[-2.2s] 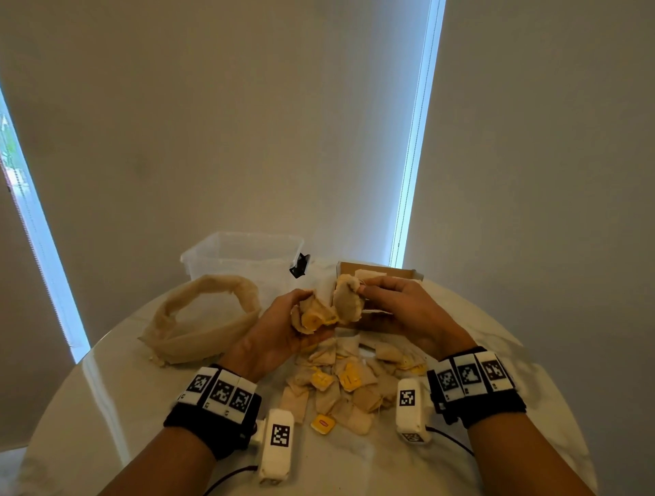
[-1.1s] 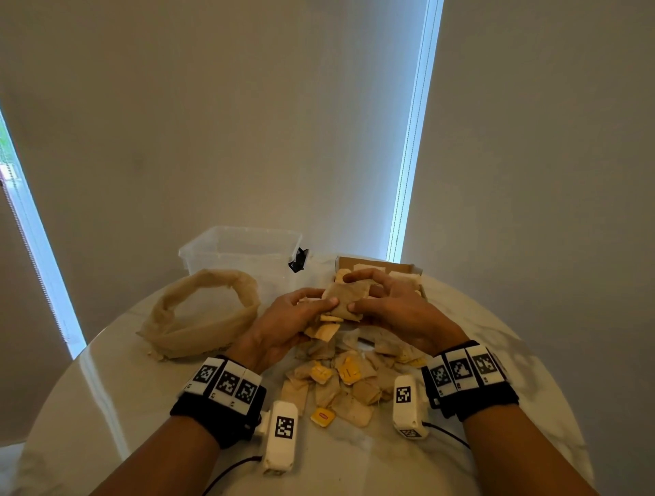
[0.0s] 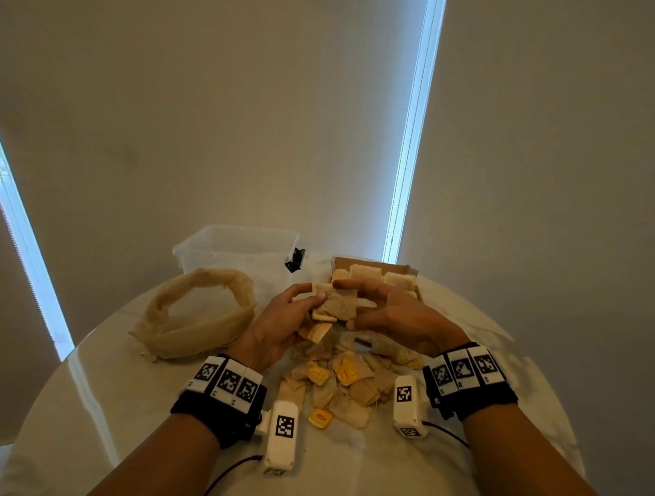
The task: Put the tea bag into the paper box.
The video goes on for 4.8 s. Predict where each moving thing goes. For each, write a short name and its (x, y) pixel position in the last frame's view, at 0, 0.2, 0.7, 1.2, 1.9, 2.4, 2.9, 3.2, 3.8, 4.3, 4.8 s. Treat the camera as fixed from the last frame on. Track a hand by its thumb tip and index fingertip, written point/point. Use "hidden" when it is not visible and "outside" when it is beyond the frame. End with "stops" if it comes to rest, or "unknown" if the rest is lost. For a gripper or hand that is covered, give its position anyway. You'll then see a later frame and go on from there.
beige tea bag: (337, 303) (340, 302) (339, 296) (366, 276) (362, 283) (358, 286) (358, 290) (359, 291) hidden hidden hidden
handful of tea bags: (317, 328) (320, 326) (321, 327) (318, 325) (317, 324) (315, 324) (315, 323) (316, 318) (308, 314) (301, 305) (319, 297)
left hand: (324, 292)/(324, 287) (323, 290)/(327, 286) (329, 293)/(335, 282) (326, 292)/(335, 279) (326, 294)/(336, 288) (322, 293)/(330, 291) (320, 292)/(330, 295) (312, 280)/(328, 295) (274, 272)/(317, 297) (265, 264)/(319, 283) (327, 262)/(336, 275)
right hand: (345, 324)/(335, 283) (350, 321)/(341, 295) (351, 302)/(343, 282) (373, 293)/(368, 260) (369, 292)/(361, 272) (366, 291)/(360, 276) (369, 297)/(356, 294) (360, 289)/(354, 288) (323, 296)/(325, 283) (306, 293)/(307, 290) (342, 270)/(342, 263)

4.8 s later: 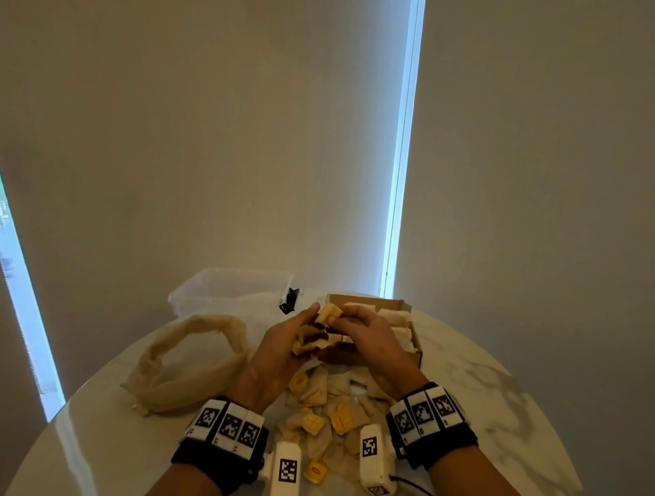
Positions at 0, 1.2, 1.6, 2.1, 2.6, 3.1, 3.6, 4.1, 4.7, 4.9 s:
handful of tea bags: (311, 341) (305, 365) (307, 371) (304, 375) (301, 378) (302, 378) (299, 374) (307, 371) (295, 354) (295, 355)
folded beige tea bag: (329, 315) (330, 344) (330, 341) (330, 339) (329, 350) (336, 314) (348, 297) (341, 302) (334, 316) (334, 316)
left hand: (318, 306)/(328, 318) (320, 335)/(320, 334) (323, 341)/(324, 337) (324, 346)/(327, 346) (321, 351)/(324, 355) (320, 349)/(320, 349) (313, 339)/(317, 339) (296, 320)/(320, 347) (280, 312)/(312, 337) (290, 311)/(320, 341)
right hand: (333, 313)/(333, 306) (330, 332)/(331, 315) (335, 331)/(332, 320) (335, 332)/(332, 322) (330, 335)/(325, 325) (334, 310)/(322, 304) (346, 301)/(334, 290) (340, 309)/(327, 286) (327, 356)/(325, 351) (318, 356)/(324, 355)

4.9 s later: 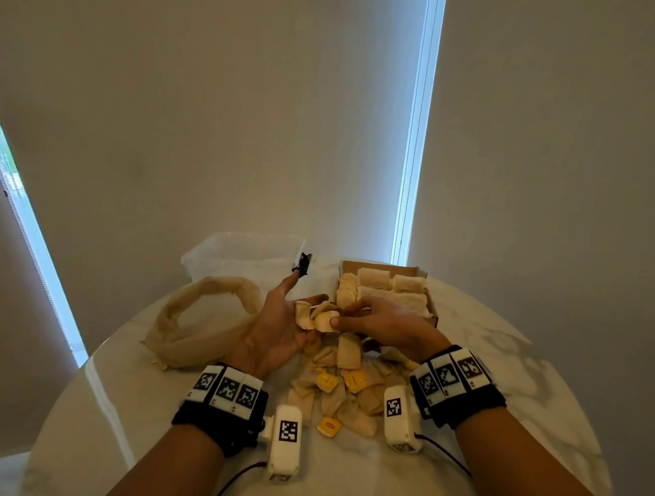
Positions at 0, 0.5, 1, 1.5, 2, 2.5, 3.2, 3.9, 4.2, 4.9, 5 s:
handful of tea bags: (308, 316) (310, 319) (309, 312) (307, 307) (303, 316) (306, 309) (303, 314) (317, 323) (316, 320) (319, 338) (319, 340)
tea bag with string: (326, 321) (342, 303) (348, 305) (348, 317) (344, 318) hidden hidden hidden hidden hidden hidden
pale tea bag: hidden hidden hidden hidden hidden hidden hidden (348, 342) (347, 335) (359, 325) (361, 322)
left hand: (304, 273)/(334, 304) (327, 296)/(340, 302) (316, 295)/(330, 291) (320, 310)/(329, 286) (313, 292)/(324, 286) (316, 286)/(323, 286) (311, 292)/(317, 290) (327, 300)/(327, 305) (320, 298)/(327, 297) (327, 329)/(334, 323) (327, 330)/(336, 325)
right hand: (332, 317)/(338, 317) (348, 308)/(345, 301) (351, 301)/(346, 303) (359, 310)/(344, 310) (352, 299)/(349, 309) (319, 296)/(326, 289) (331, 336)/(339, 336) (350, 313)/(348, 333) (353, 308)/(348, 330) (368, 321)/(363, 311) (372, 316)/(363, 309)

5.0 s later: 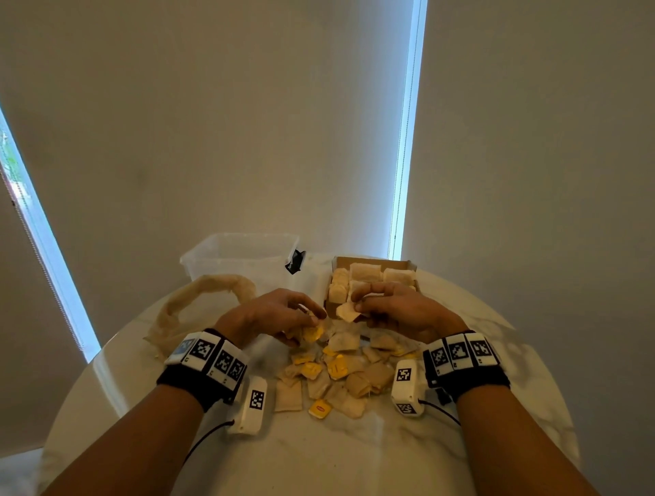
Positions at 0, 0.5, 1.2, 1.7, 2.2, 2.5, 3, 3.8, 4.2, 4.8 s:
pale tea bag: (348, 312) (347, 288) (349, 267) (347, 337) (347, 337) hidden hidden hidden hidden hidden
tea bag with yellow tag: hidden hidden hidden hidden hidden hidden (314, 310) (337, 319) (318, 303) (324, 296)
left hand: (318, 321)/(326, 316) (342, 292)/(341, 273) (338, 250)/(337, 254) (322, 351)/(316, 337) (292, 366)/(323, 337) (296, 323)/(317, 315) (303, 306)/(321, 300) (340, 301)/(342, 309) (317, 300)/(324, 287) (323, 292)/(325, 299)
right hand: (359, 306)/(351, 300) (365, 294)/(349, 284) (361, 283)/(347, 281) (357, 297)/(351, 292) (352, 316)/(351, 307) (346, 396)/(335, 378) (359, 330)/(346, 324) (349, 295)/(340, 290) (359, 284)/(350, 284) (362, 278)/(353, 283)

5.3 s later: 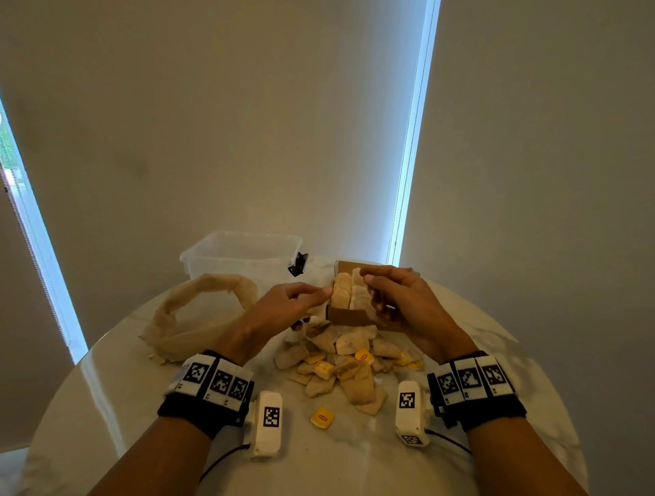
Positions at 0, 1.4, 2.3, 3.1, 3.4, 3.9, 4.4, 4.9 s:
tea bag with yellow tag: (324, 298) (318, 296) (325, 293) (330, 303) (337, 308) (327, 321) (329, 318) (359, 281)
left hand: (328, 285)/(330, 290) (322, 285)/(328, 281) (332, 291)/(338, 273) (335, 305)/(343, 285) (331, 300)/(343, 289) (326, 291)/(327, 302) (321, 273)/(327, 295) (310, 280)/(313, 284)
right hand: (371, 278)/(362, 271) (348, 294)/(341, 275) (358, 291)/(353, 278) (343, 298)/(345, 269) (346, 297)/(346, 280) (337, 308)/(331, 288) (338, 307)/(334, 291) (371, 276)/(370, 268)

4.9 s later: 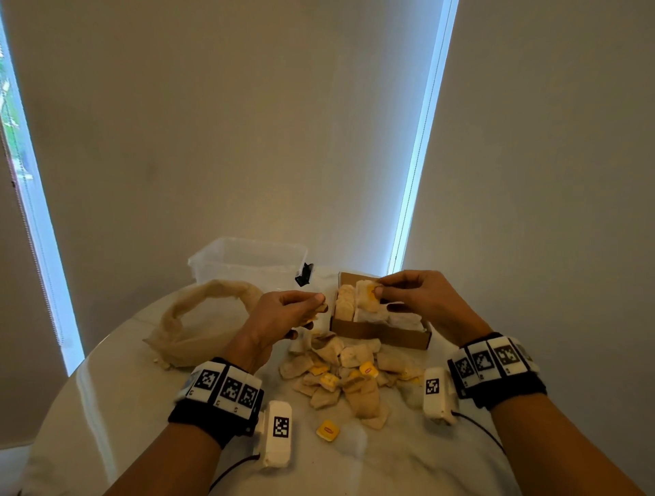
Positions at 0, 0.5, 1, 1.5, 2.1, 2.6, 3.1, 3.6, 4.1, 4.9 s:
tea bag with yellow tag: hidden hidden hidden hidden (331, 303) (343, 304) (340, 310) (335, 318) (338, 297) (341, 305)
left hand: (321, 292)/(322, 296) (323, 298)/(323, 290) (324, 300)/(325, 296) (323, 298)/(325, 295) (336, 298)/(339, 279) (334, 318)/(339, 300) (324, 288)/(334, 316) (333, 320)/(332, 327) (337, 299)/(333, 297) (334, 297)/(333, 293)
right hand: (380, 291)/(378, 283) (373, 284)/(374, 278) (366, 288)/(370, 282) (373, 291)/(376, 284) (344, 294)/(344, 289) (361, 290)/(360, 281) (351, 303)/(355, 289) (345, 301)/(345, 301) (342, 303)/(360, 281) (346, 309)/(349, 282)

